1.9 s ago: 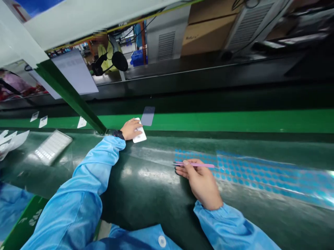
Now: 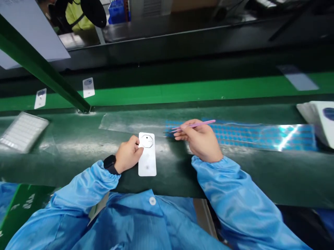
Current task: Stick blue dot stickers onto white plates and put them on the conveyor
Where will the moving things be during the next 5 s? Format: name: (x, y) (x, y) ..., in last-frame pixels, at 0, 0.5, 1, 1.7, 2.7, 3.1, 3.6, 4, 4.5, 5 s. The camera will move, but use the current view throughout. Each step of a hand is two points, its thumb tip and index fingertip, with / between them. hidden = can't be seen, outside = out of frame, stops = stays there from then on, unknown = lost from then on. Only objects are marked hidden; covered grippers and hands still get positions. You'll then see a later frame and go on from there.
pink tweezers: (193, 126) (183, 111) (185, 109) (179, 128) (173, 133) (174, 133) (173, 133) stops
white plate: (147, 154) (155, 156) (156, 157) (155, 156) (152, 159) stops
left hand: (140, 149)/(140, 146) (154, 152)/(152, 144) stops
right hand: (177, 123)/(183, 126) (171, 115)/(175, 116) (172, 113)/(174, 115) (167, 127)/(172, 132) (160, 134)/(164, 139) (160, 133)/(164, 139) (159, 134)/(164, 138) (158, 134)/(163, 138) (159, 132)/(165, 137) (159, 131)/(166, 137)

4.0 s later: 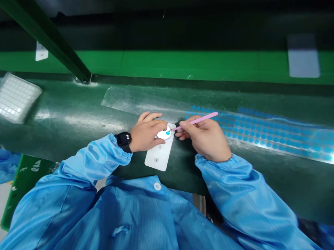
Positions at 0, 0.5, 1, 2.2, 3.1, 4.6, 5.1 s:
pink tweezers: (195, 122) (197, 120) (196, 120) (193, 119) (193, 120) (196, 125) (192, 134)
right hand: (175, 121)/(180, 127) (178, 119)/(183, 126) (179, 119)/(185, 126) (177, 121)/(180, 127) (174, 120)/(179, 127) (177, 125)/(181, 129) (175, 132)/(176, 138)

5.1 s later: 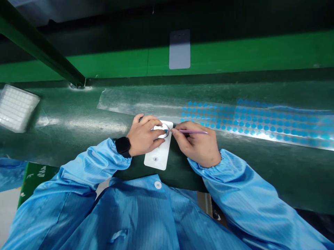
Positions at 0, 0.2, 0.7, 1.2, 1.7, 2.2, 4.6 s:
pink tweezers: (188, 131) (187, 132) (189, 130) (200, 118) (204, 113) (210, 113) (272, 48)
white plate: (158, 146) (158, 146) (158, 146) (158, 146) (157, 144) (157, 141) (135, 54)
left hand: (163, 138)/(163, 134) (163, 138)/(163, 134) (163, 139)/(160, 133) (163, 149)/(158, 130) (159, 146)/(160, 125) (161, 139)/(162, 120) (107, 47)/(106, 40)
right hand: (172, 130)/(173, 136) (171, 130)/(173, 136) (172, 130)/(174, 134) (180, 117)/(184, 122) (189, 110)/(190, 115) (198, 107)/(196, 116) (241, 60)/(236, 68)

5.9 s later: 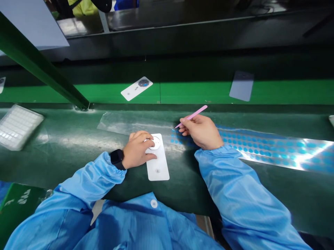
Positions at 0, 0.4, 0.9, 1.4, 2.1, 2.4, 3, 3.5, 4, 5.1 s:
pink tweezers: (190, 117) (195, 120) (181, 133) (182, 134) (181, 134) (180, 135) (180, 135) (182, 134) (179, 139) (185, 131)
white plate: (157, 158) (153, 158) (151, 160) (152, 159) (152, 159) (153, 159) (155, 159) (158, 159) (158, 160) (163, 163)
blue dot sticker: hidden (175, 134) (162, 147) (162, 147) (162, 147) (161, 148) (162, 147) hidden hidden (159, 145)
left hand: (155, 158)/(153, 149) (151, 161)/(148, 151) (153, 163)/(152, 155) (152, 162)/(152, 155) (153, 162)/(152, 154) (154, 162)/(154, 152) (156, 162)/(161, 151) (156, 163)/(161, 148) (156, 162)/(160, 148) (157, 163)/(155, 148)
right hand: (179, 120)/(180, 124) (180, 120)/(184, 126) (165, 136)/(170, 141) (165, 136)/(170, 142) (166, 137)/(170, 143) (165, 138)/(169, 143) (166, 139)/(169, 143) (167, 138)/(170, 141) (167, 141)/(168, 145) (170, 133)/(174, 136)

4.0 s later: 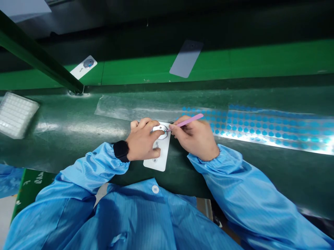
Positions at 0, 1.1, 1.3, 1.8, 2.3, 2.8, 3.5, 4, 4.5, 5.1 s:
pink tweezers: (185, 122) (193, 113) (194, 111) (194, 111) (193, 110) (194, 110) (194, 112) (203, 104) (200, 102) (197, 116)
white plate: (158, 147) (160, 148) (151, 122) (60, 53) stops
white plate: (186, 58) (186, 58) (186, 58) (162, 49) (142, 36) (150, 117) (149, 119) (145, 139) (153, 148) (156, 150)
blue dot sticker: hidden (162, 130) (151, 106) hidden hidden hidden hidden hidden hidden hidden
blue dot sticker: hidden hidden hidden hidden hidden hidden hidden hidden (178, 116) (170, 131)
left hand: (158, 147)/(163, 133) (159, 148)/(158, 133) (147, 121)/(149, 117) (153, 69)/(145, 61) (135, 61)/(139, 51) (126, 109)/(130, 102) (148, 132)/(152, 115) (151, 132)/(153, 124) (159, 138)/(157, 125) (162, 144)/(159, 126)
right hand: (171, 125)/(172, 130) (174, 116)/(179, 119) (177, 112)/(181, 116) (176, 113)/(179, 116) (176, 114)/(180, 116) (176, 113)/(181, 115) (182, 112)/(186, 117) (181, 107)/(188, 109) (180, 106)/(186, 110) (177, 118)/(182, 124)

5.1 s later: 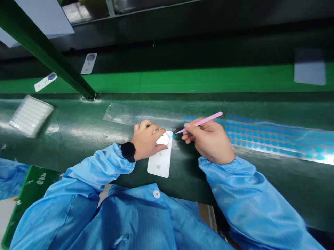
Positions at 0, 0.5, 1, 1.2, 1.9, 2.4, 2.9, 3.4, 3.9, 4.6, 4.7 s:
pink tweezers: (199, 123) (187, 127) (188, 127) (188, 127) (188, 128) (188, 128) (188, 131) (186, 136) stops
blue dot sticker: (174, 136) (162, 139) (163, 139) (163, 138) (164, 138) (165, 139) hidden hidden hidden (164, 139) (164, 137)
left hand: (166, 149)/(164, 132) (165, 153)/(164, 136) (166, 153)/(164, 136) (166, 153)/(164, 136) (166, 153)/(164, 138) (167, 153)/(164, 143) (166, 153)/(163, 143) (166, 153)/(164, 143) (166, 153)/(163, 141) (166, 153)/(163, 138) (166, 153)/(162, 138)
right hand: (181, 124)/(186, 130) (170, 128)/(175, 135) (171, 128)/(176, 134) (169, 129)/(175, 135) (171, 130)/(175, 134) (170, 130)/(174, 134) (171, 133)/(175, 137) (171, 136)/(173, 142) stops

